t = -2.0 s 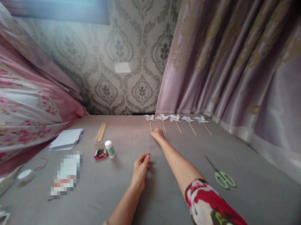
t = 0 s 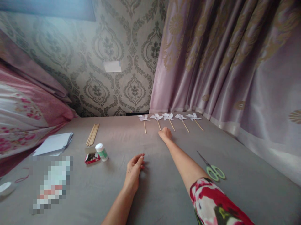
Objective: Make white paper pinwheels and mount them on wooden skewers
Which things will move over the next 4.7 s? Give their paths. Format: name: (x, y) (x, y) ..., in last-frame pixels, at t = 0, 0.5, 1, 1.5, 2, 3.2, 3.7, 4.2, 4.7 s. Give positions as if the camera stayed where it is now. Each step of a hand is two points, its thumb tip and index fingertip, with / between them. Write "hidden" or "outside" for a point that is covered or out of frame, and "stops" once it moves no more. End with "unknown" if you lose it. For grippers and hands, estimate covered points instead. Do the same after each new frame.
white square paper sheet: (54, 143) (54, 143) (54, 143) (54, 143) (54, 143) (54, 143) (58, 142) (58, 145) (39, 127)
left hand: (144, 155)/(145, 154) (145, 156)/(145, 154) (145, 156)/(145, 155) (145, 156)/(145, 155) (144, 158)/(146, 156) (53, 157)/(55, 150) (60, 151)/(62, 149) (50, 147)/(53, 147) (25, 135)/(33, 132)
right hand: (161, 132)/(162, 132) (160, 132)/(161, 132) (160, 132)/(161, 132) (146, 132)/(148, 132) (147, 135)/(149, 137) (152, 154)/(153, 155) stops

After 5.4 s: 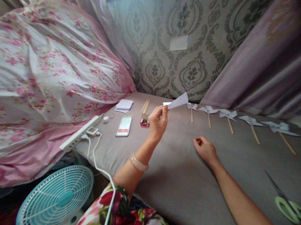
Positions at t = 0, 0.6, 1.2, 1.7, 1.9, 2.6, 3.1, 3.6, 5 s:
white square paper sheet: (177, 102) (194, 133) (193, 137) (197, 140) (196, 141) (198, 134) (197, 127) (219, 135) (209, 128)
green-handled scissors: (283, 199) (283, 199) (283, 199) (283, 199) (291, 197) (293, 200) (261, 162) (267, 158) (223, 170)
left hand: (167, 107)/(170, 110) (186, 135)/(191, 134) (187, 145)/(192, 147) (188, 143)/(190, 146) (187, 143)/(188, 144) (188, 138)/(186, 135) (189, 135)/(188, 133) (212, 146)/(206, 143) (206, 140)/(201, 142)
right hand: (194, 140)/(195, 141) (208, 140)/(208, 139) (204, 148)/(199, 143) (279, 187)/(279, 189) (286, 208)/(295, 215) (284, 202)/outside (232, 157)/(234, 159) (221, 144)/(224, 152) (201, 161)/(205, 172)

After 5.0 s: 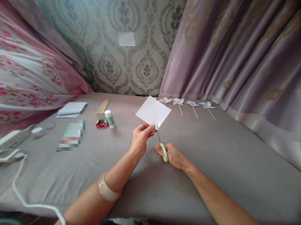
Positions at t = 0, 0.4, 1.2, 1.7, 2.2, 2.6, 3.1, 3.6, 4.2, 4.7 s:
left hand: (156, 125)/(154, 128) (158, 126)/(155, 129) (158, 126)/(155, 130) (158, 126)/(155, 130) (158, 126)/(155, 130) (158, 126)/(154, 130) (158, 127)/(155, 130) stops

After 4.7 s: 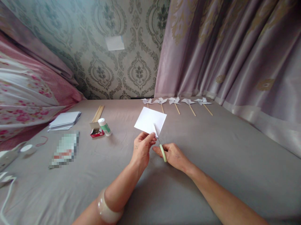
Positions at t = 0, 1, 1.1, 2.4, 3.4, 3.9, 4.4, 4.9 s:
green-handled scissors: (160, 146) (161, 145) (161, 145) (187, 126) (161, 146) stops
left hand: (157, 133)/(154, 136) (155, 132)/(153, 137) (155, 132)/(153, 137) (151, 130)/(149, 132) (153, 130)/(150, 135) stops
right hand: (153, 149)/(165, 157) (152, 150)/(164, 158) (152, 149)/(164, 158) (174, 129)/(175, 137) (156, 149)/(164, 160) (156, 149)/(164, 161) stops

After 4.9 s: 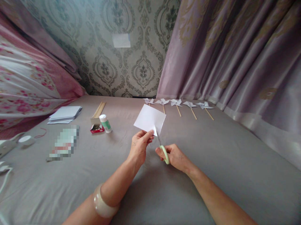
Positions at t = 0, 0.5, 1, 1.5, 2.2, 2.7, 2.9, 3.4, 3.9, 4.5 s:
white square paper sheet: (150, 119) (150, 120) (152, 120) (152, 121) (152, 121) (151, 121) (151, 122) (151, 122) (158, 126) (166, 125)
green-handled scissors: (162, 146) (161, 147) (161, 148) (161, 147) (161, 147) (161, 147) (161, 147) (160, 147) (190, 126) (187, 130)
left hand: (155, 131)/(152, 136) (155, 131)/(152, 136) (156, 131)/(152, 136) (156, 132)/(152, 136) (156, 132)/(152, 136) (156, 132)/(152, 136) (156, 132)/(152, 136) (156, 131)/(152, 135) (153, 134)/(153, 133) (163, 135)/(162, 134)
right hand: (154, 151)/(163, 160) (153, 152)/(162, 161) (153, 153)/(163, 162) (153, 152)/(161, 162) (155, 148)/(161, 162) (154, 149)/(160, 162) (153, 149)/(160, 162) (153, 153)/(161, 163) (176, 130)/(177, 134) (173, 132)/(178, 140)

